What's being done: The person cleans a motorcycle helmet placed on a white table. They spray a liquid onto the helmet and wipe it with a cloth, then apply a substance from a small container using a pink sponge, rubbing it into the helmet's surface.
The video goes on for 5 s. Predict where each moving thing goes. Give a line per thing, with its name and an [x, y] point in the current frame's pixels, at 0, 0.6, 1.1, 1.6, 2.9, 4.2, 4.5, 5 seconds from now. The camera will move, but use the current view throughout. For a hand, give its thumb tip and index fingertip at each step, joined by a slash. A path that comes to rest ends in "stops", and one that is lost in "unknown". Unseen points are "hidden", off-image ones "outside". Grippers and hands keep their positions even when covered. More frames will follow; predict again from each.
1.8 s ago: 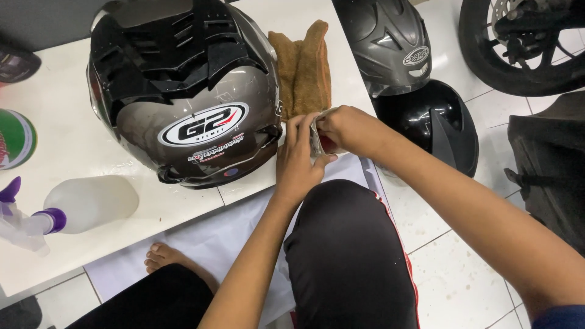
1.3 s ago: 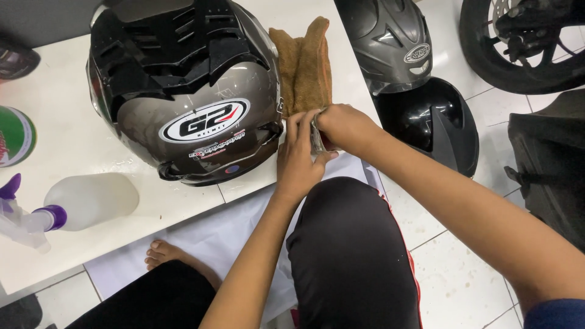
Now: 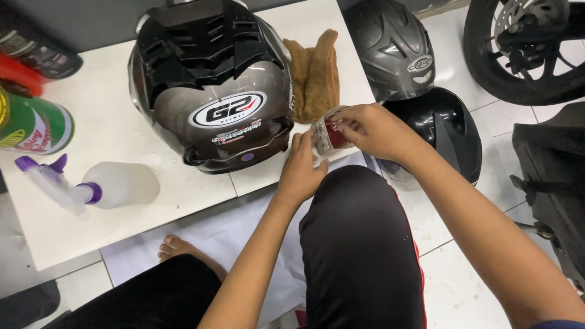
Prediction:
translucent spray bottle with purple nozzle: [110, 186] [110, 186] [108, 190] [76, 208] [314, 239] [270, 238] [263, 241] [281, 238]
left hand: [328, 164]/[316, 135] [303, 199]/[295, 182] [157, 212]/[121, 210] [134, 201]/[84, 183] [339, 228]/[321, 202] [294, 220]/[284, 196] [284, 220]/[276, 198] [301, 223]/[293, 204]
right hand: [338, 128]/[331, 121] [243, 148]/[235, 140] [99, 228]/[57, 146] [68, 189]/[58, 157] [280, 191]/[275, 190] [224, 176]/[228, 183] [219, 178]/[222, 189] [244, 184]/[245, 193]

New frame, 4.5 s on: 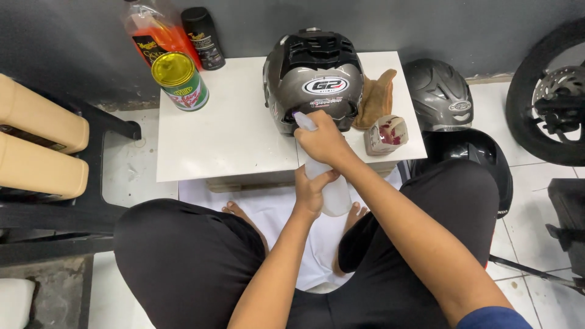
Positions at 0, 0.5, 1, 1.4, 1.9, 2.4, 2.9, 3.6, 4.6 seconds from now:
translucent spray bottle with purple nozzle: [325, 175] [336, 180] [342, 174] [328, 168] [282, 139] [219, 125] [216, 120] [229, 130] [229, 130]
left hand: [340, 172]/[336, 159] [351, 180]/[345, 170] [363, 179]/[356, 165] [348, 173]/[340, 161] [306, 152]/[288, 130] [248, 135]/[214, 130] [240, 128]/[209, 123] [320, 165]/[309, 169] [386, 151]/[380, 119]
right hand: [302, 133]/[303, 141] [316, 143]/[315, 150] [327, 131]/[323, 138] [311, 127]/[308, 133] [274, 106]/[265, 106] [211, 106]/[205, 98] [199, 116]/[208, 96] [285, 141]/[282, 136] [383, 142]/[377, 141]

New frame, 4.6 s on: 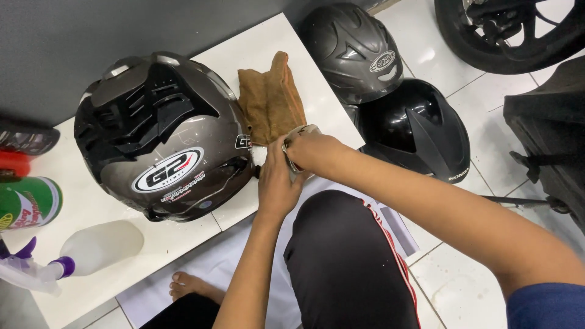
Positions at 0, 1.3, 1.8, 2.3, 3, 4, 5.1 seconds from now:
right hand: [305, 155]/[298, 155] [306, 154]/[302, 153] [307, 159]/[303, 154] [308, 161]/[303, 154] [290, 156]/[290, 151] [301, 153]/[299, 148] [303, 157]/[298, 145]

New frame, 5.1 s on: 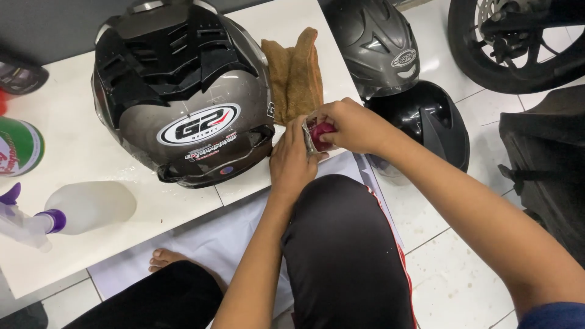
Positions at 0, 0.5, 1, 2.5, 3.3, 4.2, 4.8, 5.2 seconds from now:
pink sponge: [323, 134] [322, 137] [323, 136] [250, 83] [228, 107] [249, 91] [273, 89] [260, 107]
left hand: [325, 155]/[305, 116] [327, 155]/[306, 116] [325, 155]/[305, 115] [171, 178]/[137, 50] [170, 183]/[137, 55] [174, 181]/[113, 54] stops
right hand: [323, 139]/[319, 127] [323, 145]/[319, 134] [325, 141]/[321, 132] [243, 89]/[246, 73] [216, 105]/[208, 98] [234, 92]/[231, 83] [265, 93]/[270, 82] [247, 108]/[256, 102]

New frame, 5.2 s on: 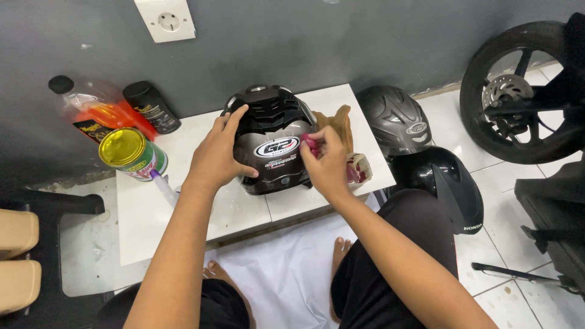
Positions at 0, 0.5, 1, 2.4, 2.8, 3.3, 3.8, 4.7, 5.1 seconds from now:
pink sponge: [311, 144] [322, 142] [315, 147] [296, 138] [299, 140] [316, 128] [298, 141] [321, 139] [319, 146]
right hand: [302, 144]/[308, 141] [318, 142]/[324, 139] [308, 147]/[315, 146] [286, 136]/[285, 132] [292, 138]/[292, 135] [312, 128]/[314, 123] [292, 140]/[291, 137] [318, 138]/[321, 136] [317, 145]/[317, 142]

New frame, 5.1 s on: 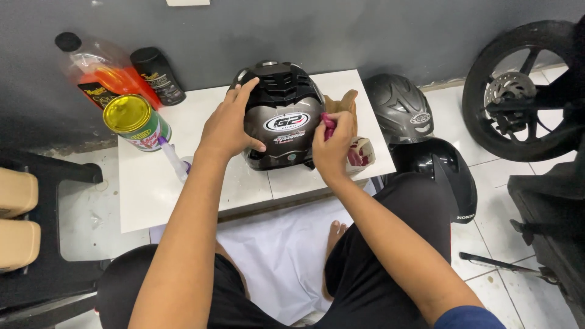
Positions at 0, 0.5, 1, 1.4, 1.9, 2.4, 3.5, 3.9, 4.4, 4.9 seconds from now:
pink sponge: [328, 125] [299, 125] [300, 120] [297, 120] [304, 119] [290, 121] [273, 115] [262, 113] [252, 114] hidden
left hand: [264, 154]/[257, 81] [267, 153]/[237, 85] [263, 152]/[238, 98] [262, 153]/[237, 98] [262, 152]/[237, 98] [261, 153]/[237, 98] [257, 156]/[229, 118] [255, 156]/[226, 122] [257, 156]/[228, 127] [249, 158]/[227, 124]
right hand: [326, 124]/[327, 120] [295, 123]/[290, 117] [294, 114]/[286, 108] [290, 116]/[281, 110] [297, 113]/[289, 111] [287, 118]/[279, 115] [274, 120]/[267, 118] [266, 114]/[257, 111] [257, 119]/[247, 117] [248, 131]/[239, 130]

